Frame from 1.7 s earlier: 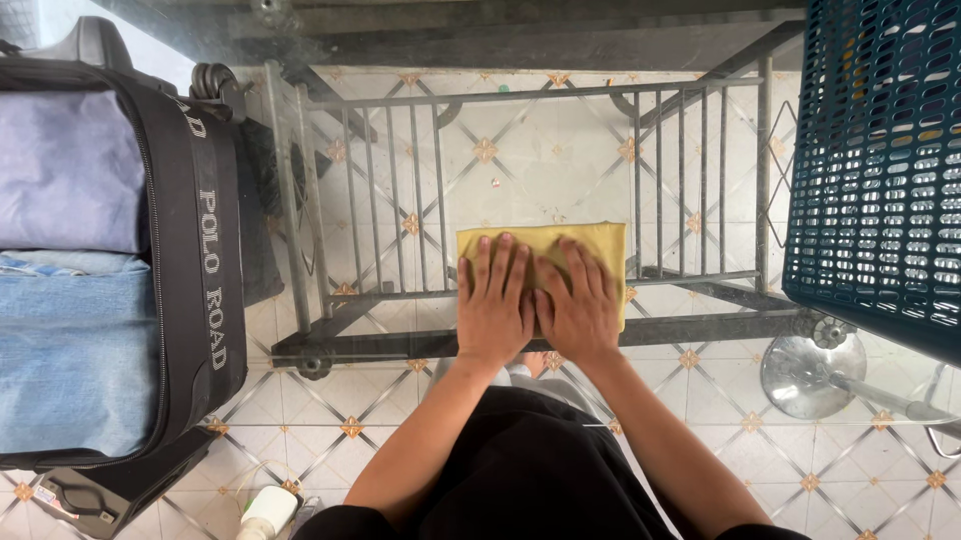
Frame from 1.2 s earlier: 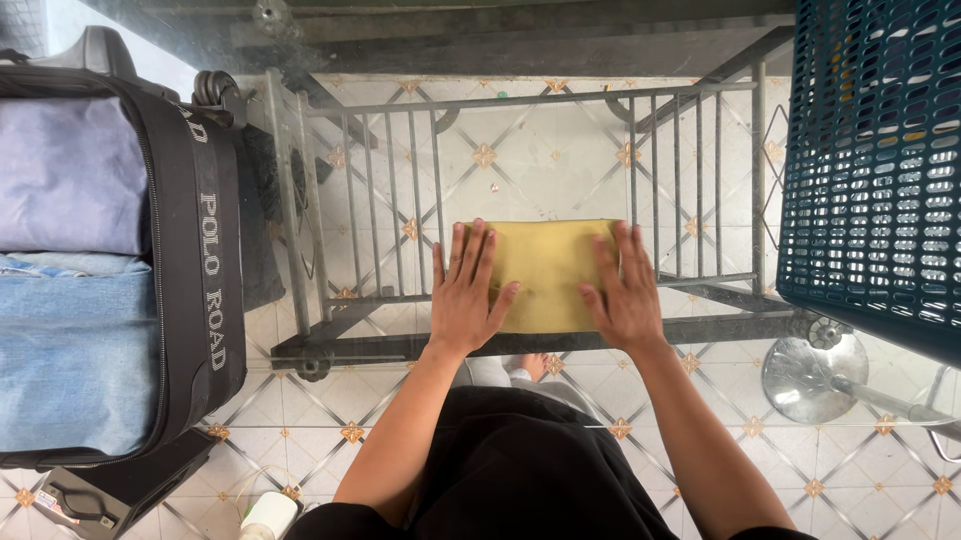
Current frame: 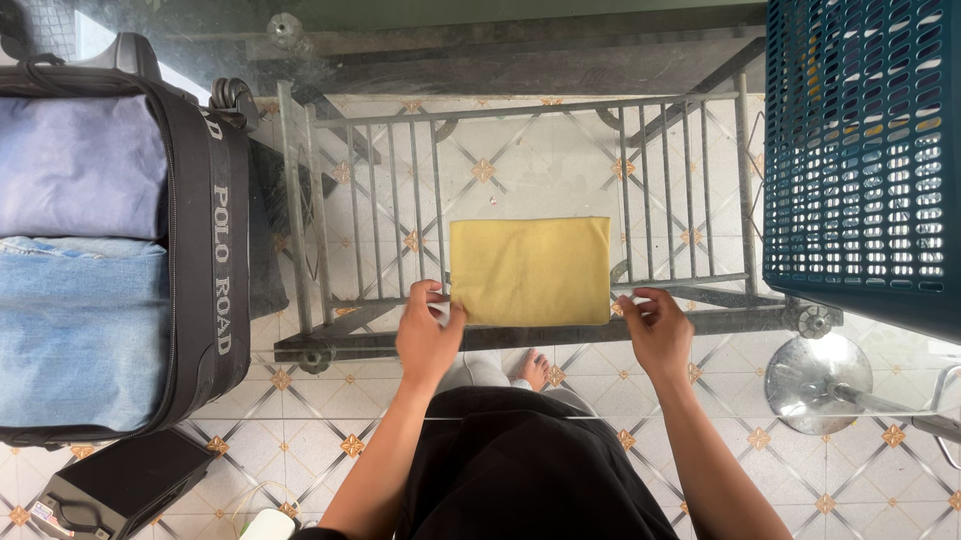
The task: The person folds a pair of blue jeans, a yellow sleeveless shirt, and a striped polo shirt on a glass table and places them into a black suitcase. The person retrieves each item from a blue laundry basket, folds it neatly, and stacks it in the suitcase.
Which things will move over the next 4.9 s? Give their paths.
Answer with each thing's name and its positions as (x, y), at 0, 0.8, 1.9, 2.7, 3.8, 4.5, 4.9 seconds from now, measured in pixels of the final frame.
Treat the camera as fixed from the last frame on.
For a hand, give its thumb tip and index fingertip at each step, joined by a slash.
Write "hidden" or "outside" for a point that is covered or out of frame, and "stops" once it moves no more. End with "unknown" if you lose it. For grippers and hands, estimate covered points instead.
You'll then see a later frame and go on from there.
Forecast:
folded yellow shirt: (530, 272) (532, 286) (532, 286) (558, 314) (345, 419) (138, 258) (99, 130)
left hand: (457, 304)/(441, 288) (521, 274)/(515, 230) (513, 344)/(479, 297) (483, 392)/(382, 402) outside outside outside
right hand: (620, 298)/(632, 292) (532, 268)/(531, 230) (538, 337)/(552, 292) (585, 379)/(638, 388) (316, 484)/(294, 458) (110, 273)/(133, 249) (89, 131)/(118, 98)

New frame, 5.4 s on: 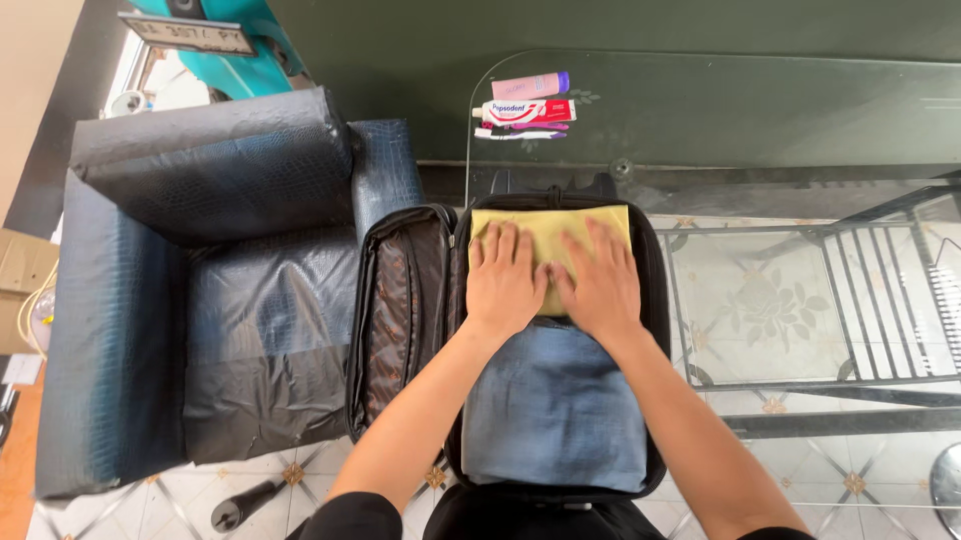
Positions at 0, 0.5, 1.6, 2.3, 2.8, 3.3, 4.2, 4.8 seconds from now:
left hand: (544, 264)/(523, 224) (551, 263)/(519, 214) outside outside outside outside outside outside
right hand: (557, 265)/(569, 228) (559, 263)/(580, 219) outside outside outside outside outside outside

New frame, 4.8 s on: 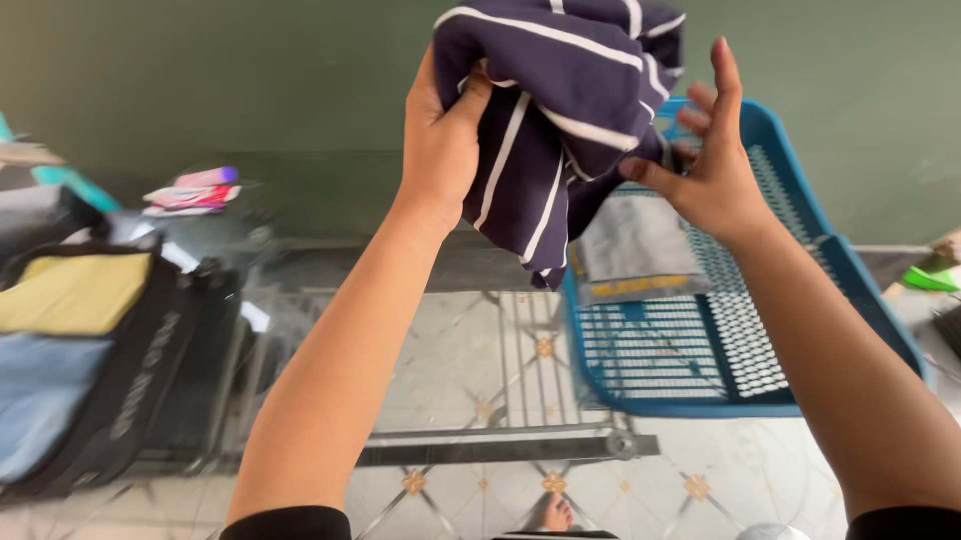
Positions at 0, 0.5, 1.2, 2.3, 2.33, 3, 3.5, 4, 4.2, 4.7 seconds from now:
navy polo shirt with white stripes: (553, 120) (371, 225) (379, 283) (313, 286) (306, 278) (404, 313) (398, 360) (426, 304) (445, 326) (445, 326)
left hand: (484, 68)/(489, 37) (231, 239)/(240, 215) (277, 318)/(283, 244) (35, 178)/outside (38, 174)/outside (11, 305)/outside (62, 322)/(69, 254) (292, 178)/(285, 158) (364, 263)/(357, 243) (361, 363)/(347, 330)
right hand: (624, 181)/(691, 69) (448, 143)/(442, 164) (238, 372)/(181, 255) (289, 201)/(295, 165) (290, 184)/(298, 159) (511, 185)/(515, 175) (521, 197)/(539, 204) (473, 149)/(483, 138) (468, 244)/(474, 232) (481, 370)/(497, 336)

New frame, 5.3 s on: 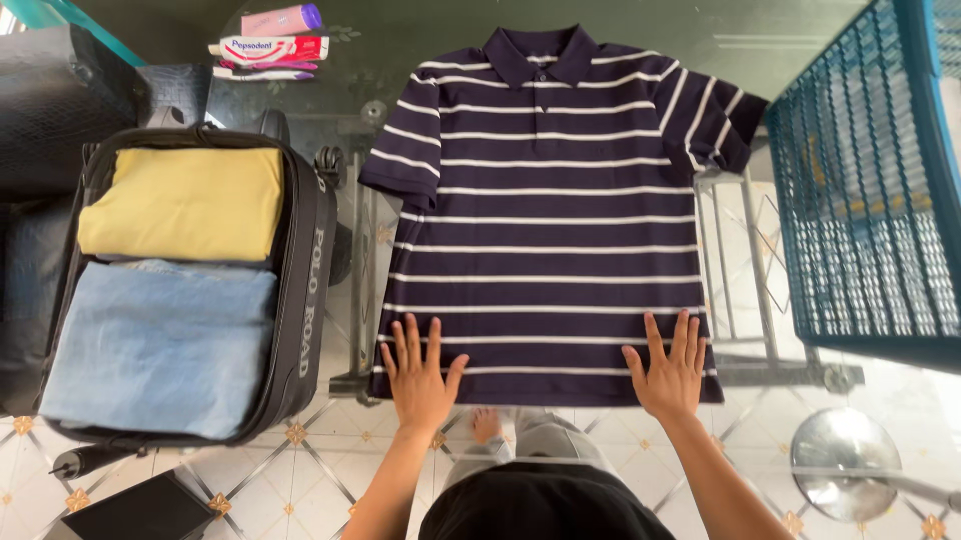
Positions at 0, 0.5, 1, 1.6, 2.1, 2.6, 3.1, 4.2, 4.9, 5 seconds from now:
navy polo shirt with white stripes: (547, 220) (547, 220) (541, 239) (544, 244) (549, 257) (541, 245) (543, 240) (553, 260) stops
left hand: (464, 357)/(434, 319) (450, 381)/(418, 340) (381, 385)/(364, 379) (372, 389)/(358, 389) (412, 205)/(373, 193) (332, 123)/(330, 96) (332, 111)/(314, 59) (452, 391)/(418, 352) (557, 412)/(541, 363) (568, 406)/(549, 360)
right hand: (626, 348)/(648, 313) (625, 371)/(648, 334) (688, 393)/(712, 385) (707, 406)/(724, 407) (636, 352)/(654, 335) (627, 342)/(636, 324) (626, 339)/(634, 320) (657, 396)/(684, 361) (641, 381)/(661, 347) (680, 346)/(704, 319)

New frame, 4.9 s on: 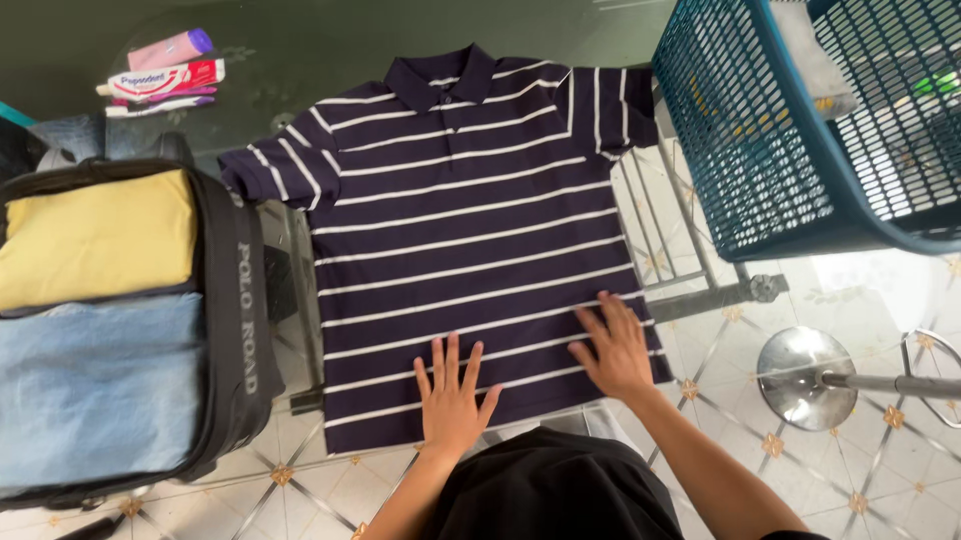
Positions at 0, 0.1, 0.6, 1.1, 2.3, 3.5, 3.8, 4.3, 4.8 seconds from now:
navy polo shirt with white stripes: (468, 247) (468, 247) (463, 242) (466, 232) (425, 257) (445, 266) (445, 266) (445, 266) (460, 262)
left hand: (500, 386)/(476, 343) (509, 377)/(482, 339) (685, 381)/(666, 353) (618, 370)/(612, 364) (497, 417)/(484, 387) (545, 416)/(512, 370) (534, 363)/(513, 339) (523, 122)/(505, 107) (493, 109)/(477, 111)
right hand: (575, 339)/(586, 303) (603, 297)/(620, 268) (614, 112)/(655, 94) (610, 19)/(626, 16) (352, 95)/(359, 85) (551, 374)/(551, 331) (556, 365)/(557, 327) (532, 292)/(533, 257) (543, 299)/(541, 261)

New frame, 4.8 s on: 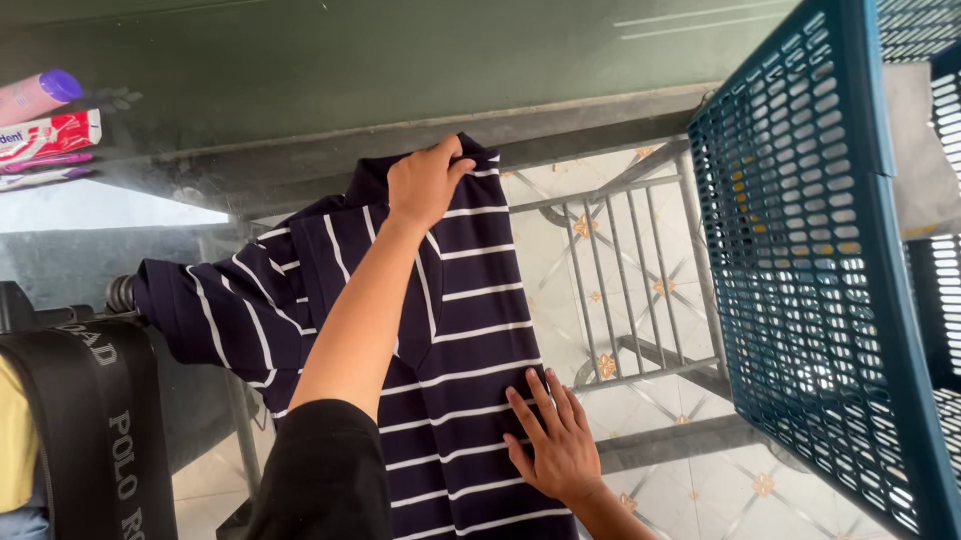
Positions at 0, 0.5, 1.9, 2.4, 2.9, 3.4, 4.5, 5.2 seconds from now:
navy polo shirt with white stripes: (420, 345) (421, 341) (444, 356) (439, 357) (429, 349) (444, 347) stops
left hand: (471, 161)/(450, 160) (536, 224)/(500, 179) (365, 191)/(338, 196) (361, 206)/(352, 199) (408, 282)/(394, 268) (549, 341)/(538, 336) (470, 187)/(447, 191) (506, 185)/(486, 162)
right hand: (509, 435)/(511, 387) (515, 441)/(517, 395) (528, 427)/(539, 378) (444, 290)/(453, 261) (441, 161)/(445, 158) (556, 210)/(564, 201) (491, 313)/(493, 285) (471, 325)/(483, 292)

